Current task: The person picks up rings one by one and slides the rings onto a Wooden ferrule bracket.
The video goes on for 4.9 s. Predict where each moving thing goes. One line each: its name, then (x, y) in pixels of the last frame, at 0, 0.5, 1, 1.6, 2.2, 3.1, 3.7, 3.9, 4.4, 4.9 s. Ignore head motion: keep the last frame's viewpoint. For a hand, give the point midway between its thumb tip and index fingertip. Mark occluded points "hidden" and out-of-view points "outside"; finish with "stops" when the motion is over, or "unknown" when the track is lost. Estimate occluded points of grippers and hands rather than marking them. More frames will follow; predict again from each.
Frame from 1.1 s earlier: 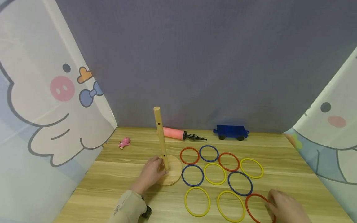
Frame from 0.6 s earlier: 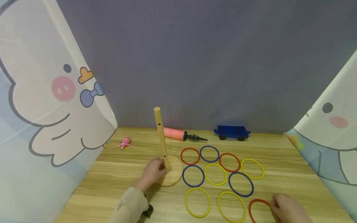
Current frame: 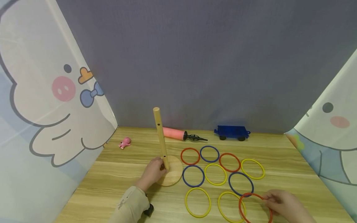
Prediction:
red plastic ring: (255, 210) (237, 197) (219, 191) (199, 184) (184, 179) (165, 142) (161, 118) (162, 125) (170, 144) (172, 159)
right hand: (266, 206) (248, 193) (229, 186) (209, 178) (193, 173) (179, 134) (174, 113) (174, 118) (180, 142) (181, 158)

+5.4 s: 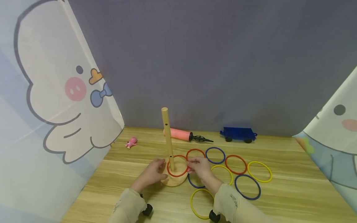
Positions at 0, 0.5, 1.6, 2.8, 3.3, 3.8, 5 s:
yellow plastic ring: (238, 210) (238, 210) (238, 210) (236, 207) (223, 193) (208, 179) (180, 146)
right hand: (186, 165) (184, 171) (237, 197) (249, 208) (235, 194) (220, 179) (193, 144)

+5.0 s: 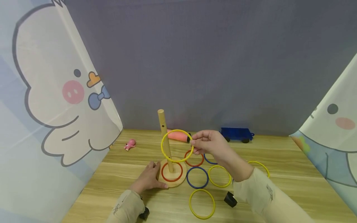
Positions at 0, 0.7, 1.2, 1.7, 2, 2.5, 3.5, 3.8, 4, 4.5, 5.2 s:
yellow plastic ring: (177, 146) (166, 119) (172, 135) (174, 161) (173, 170) stops
yellow plastic ring: (202, 204) (202, 204) (202, 204) (202, 204) (202, 204) (202, 204) (208, 208) (211, 210) (209, 208) (197, 194) (182, 169)
right hand: (191, 143) (180, 119) (183, 136) (184, 161) (182, 169) (185, 171) (217, 204) (221, 206) (218, 205) (206, 190) (193, 167)

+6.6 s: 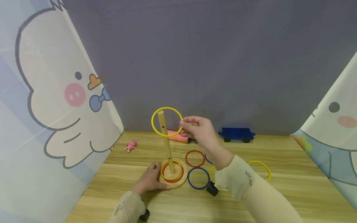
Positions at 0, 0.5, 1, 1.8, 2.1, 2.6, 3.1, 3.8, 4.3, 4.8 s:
yellow plastic ring: (167, 122) (168, 130) (174, 164) (172, 171) stops
blue plastic ring: (199, 178) (199, 178) (199, 178) (199, 178) (199, 178) (199, 182) (198, 182) (188, 171) (178, 160) (170, 136)
right hand: (180, 123) (180, 130) (183, 164) (194, 169) (205, 174) (210, 178) (204, 178) (197, 167) (189, 157) (184, 132)

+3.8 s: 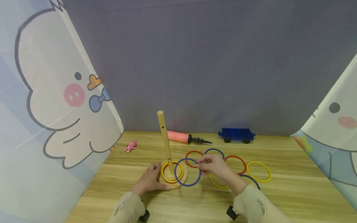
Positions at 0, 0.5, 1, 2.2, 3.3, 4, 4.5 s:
blue plastic ring: (188, 172) (178, 161) (170, 136) (173, 159) (173, 169) stops
blue plastic ring: (248, 187) (248, 187) (248, 187) (248, 187) (248, 187) (247, 187) (251, 201)
right hand: (197, 168) (188, 157) (183, 132) (182, 158) (206, 175) (254, 188) (264, 200)

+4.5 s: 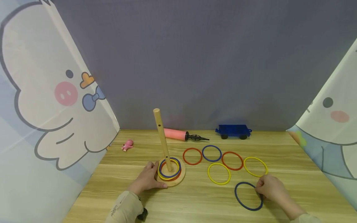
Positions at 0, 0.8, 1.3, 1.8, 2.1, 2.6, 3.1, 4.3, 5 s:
blue plastic ring: (249, 196) (224, 187) (199, 178) (180, 165) (172, 154) (164, 124) (167, 118) (170, 168) (169, 168)
right hand: (261, 195) (234, 188) (209, 176) (191, 162) (184, 150) (179, 122) (180, 117) (179, 166) (222, 169)

